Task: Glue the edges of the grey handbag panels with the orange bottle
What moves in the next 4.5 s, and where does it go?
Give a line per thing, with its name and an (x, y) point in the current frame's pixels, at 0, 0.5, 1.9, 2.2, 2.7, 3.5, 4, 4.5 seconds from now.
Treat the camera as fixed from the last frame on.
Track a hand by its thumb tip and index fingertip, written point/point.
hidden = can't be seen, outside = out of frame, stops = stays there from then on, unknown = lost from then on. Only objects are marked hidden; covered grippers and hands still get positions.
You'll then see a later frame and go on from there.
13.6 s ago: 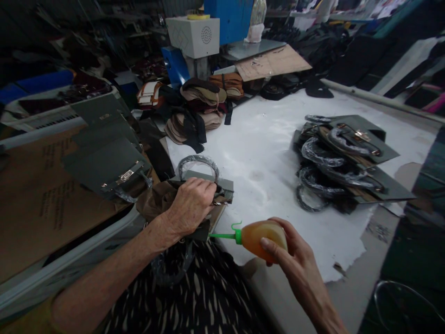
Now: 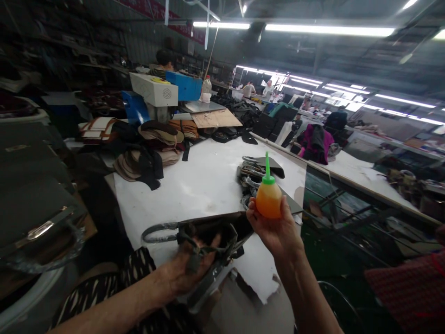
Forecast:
orange glue bottle with green nozzle: (268, 199) (267, 197) (256, 205) (231, 200) (232, 197) (238, 210) stops
grey handbag with wrapped handles: (214, 250) (199, 253) (196, 244) (191, 242) (185, 245) (187, 241) (186, 248) (187, 247)
left hand: (206, 259)/(219, 247) (145, 298)/(151, 300) unknown
right hand: (281, 196)/(261, 194) (279, 194)/(265, 190) (271, 193)/(251, 192) (242, 189)/(229, 189) (241, 187)/(230, 186) (249, 200)/(238, 198) (252, 201)/(240, 199) (253, 203)/(239, 200)

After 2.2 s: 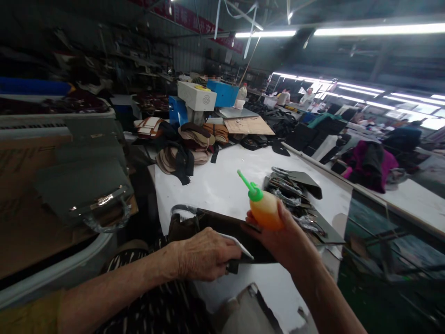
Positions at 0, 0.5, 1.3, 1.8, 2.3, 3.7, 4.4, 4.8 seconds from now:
orange glue bottle with green nozzle: (266, 210) (267, 207) (273, 222) (277, 223) (276, 225) (298, 225) (285, 267) (273, 265)
grey handbag with wrapped handles: (221, 241) (216, 242) (217, 239) (216, 246) (216, 245) (226, 230) (148, 305) (137, 325)
left hand: (224, 267)/(231, 265) (210, 229)/(203, 245) (215, 230)/(215, 221) (209, 219)/(194, 199) (199, 219)/(197, 209) (215, 193)/(216, 190) (190, 238)/(190, 236) (185, 258)/(187, 252)
right hand: (281, 201)/(264, 198) (279, 198)/(265, 195) (288, 214)/(273, 209) (292, 215)/(275, 211) (292, 218)/(275, 212) (316, 219)/(295, 214) (290, 267)/(288, 246) (273, 265)/(281, 241)

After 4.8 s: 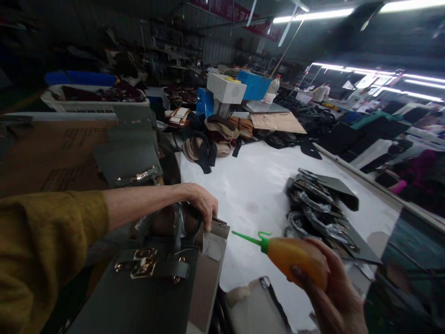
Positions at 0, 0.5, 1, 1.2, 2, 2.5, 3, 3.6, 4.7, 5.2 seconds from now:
orange glue bottle with green nozzle: (295, 260) (288, 255) (285, 253) (282, 261) (287, 263) (285, 259) (283, 267) (275, 295) (283, 252) (266, 228)
grey handbag with wrapped handles: (167, 276) (165, 278) (164, 278) (164, 277) (168, 276) (170, 276) (168, 277) (165, 278) (209, 188) (192, 204)
left hand: (208, 234)/(208, 231) (209, 240)/(208, 235) (209, 238)/(209, 233) (207, 237)/(208, 235) (210, 236)/(210, 233) (211, 235)/(211, 232) (211, 229)/(212, 230) (209, 227)/(210, 227) (230, 176)/(227, 177) (229, 198)/(230, 198)
right hand: (297, 259)/(307, 240) (290, 254)/(297, 236) (287, 257)/(295, 236) (284, 268)/(292, 244) (288, 266)/(297, 245) (286, 262)/(294, 243) (284, 270)/(288, 249) (277, 303)/(277, 269) (289, 248)/(284, 243) (268, 225)/(275, 220)

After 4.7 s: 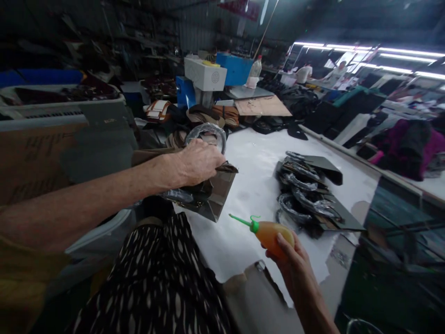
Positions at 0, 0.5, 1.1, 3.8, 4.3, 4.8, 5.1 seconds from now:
orange glue bottle with green nozzle: (273, 237) (256, 214) (250, 209) (244, 227) (242, 229) (245, 233) (246, 234)
grey handbag with wrapped handles: (191, 184) (176, 203) (180, 206) hidden hidden (186, 211) (174, 222)
left hand: (212, 168)/(210, 169) (215, 191)/(216, 191) (212, 194)/(213, 192) unknown
right hand: (278, 232)/(274, 227) (258, 212)/(265, 206) (250, 206)/(256, 200) (241, 230)/(245, 219) (241, 229)/(245, 222) (247, 231)/(248, 228) (249, 228)/(249, 226)

